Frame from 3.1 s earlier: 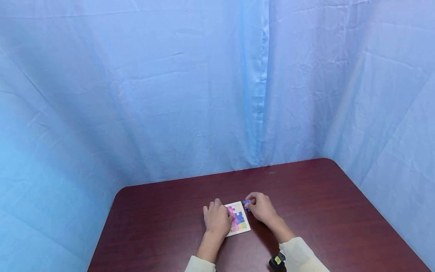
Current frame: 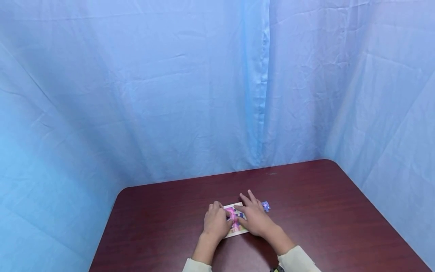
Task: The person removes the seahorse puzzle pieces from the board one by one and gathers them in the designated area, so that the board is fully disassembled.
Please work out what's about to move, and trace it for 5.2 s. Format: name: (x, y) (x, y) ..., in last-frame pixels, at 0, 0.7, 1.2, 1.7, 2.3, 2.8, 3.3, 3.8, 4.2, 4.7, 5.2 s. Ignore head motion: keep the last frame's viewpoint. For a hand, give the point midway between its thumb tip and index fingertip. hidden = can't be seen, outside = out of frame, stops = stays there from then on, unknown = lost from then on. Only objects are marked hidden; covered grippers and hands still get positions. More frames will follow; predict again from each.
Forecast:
blue and pink puzzle piece: (241, 216) (241, 216) (241, 216) (238, 219) (239, 217) (239, 216) (240, 215) (243, 212) (248, 212) (258, 214) (263, 218)
right hand: (239, 211) (236, 218) (236, 218) (238, 219) (242, 216) (243, 216) (241, 215) (243, 211) (249, 210) (259, 212) (264, 213)

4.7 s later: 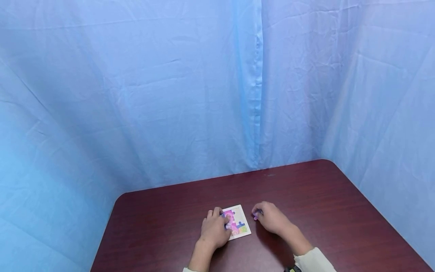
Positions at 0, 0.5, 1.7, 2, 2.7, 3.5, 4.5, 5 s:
blue and pink puzzle piece: (256, 215) (262, 220) (274, 219) (279, 217) stops
right hand: (258, 213) (263, 215) (282, 217) (289, 215) (271, 212) (244, 224) stops

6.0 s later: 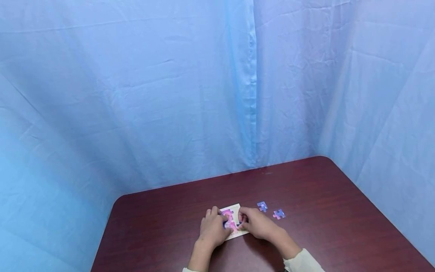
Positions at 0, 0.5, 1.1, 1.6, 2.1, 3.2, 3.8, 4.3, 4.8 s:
blue and pink puzzle piece: (279, 215) (279, 215) (279, 215) (279, 215) hidden (274, 216) (268, 217) stops
yellow and blue corner puzzle piece: (241, 225) (247, 226) (257, 231) (263, 232) (272, 230) stops
right hand: (244, 222) (250, 220) (258, 226) (264, 228) (273, 226) (276, 213) (268, 213) (263, 214) (251, 217)

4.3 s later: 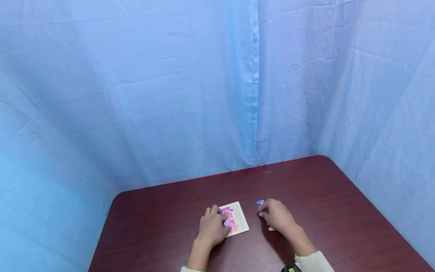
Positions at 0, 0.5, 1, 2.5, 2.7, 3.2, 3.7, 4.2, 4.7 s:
pink seahorse head puzzle piece: (227, 211) (227, 211) (227, 211) (228, 212) (227, 212) (228, 213) (234, 205) (242, 204) (243, 206)
right hand: (263, 213) (251, 216) (240, 216) (235, 211) (234, 212) (237, 213) (241, 207) (249, 202) (251, 203)

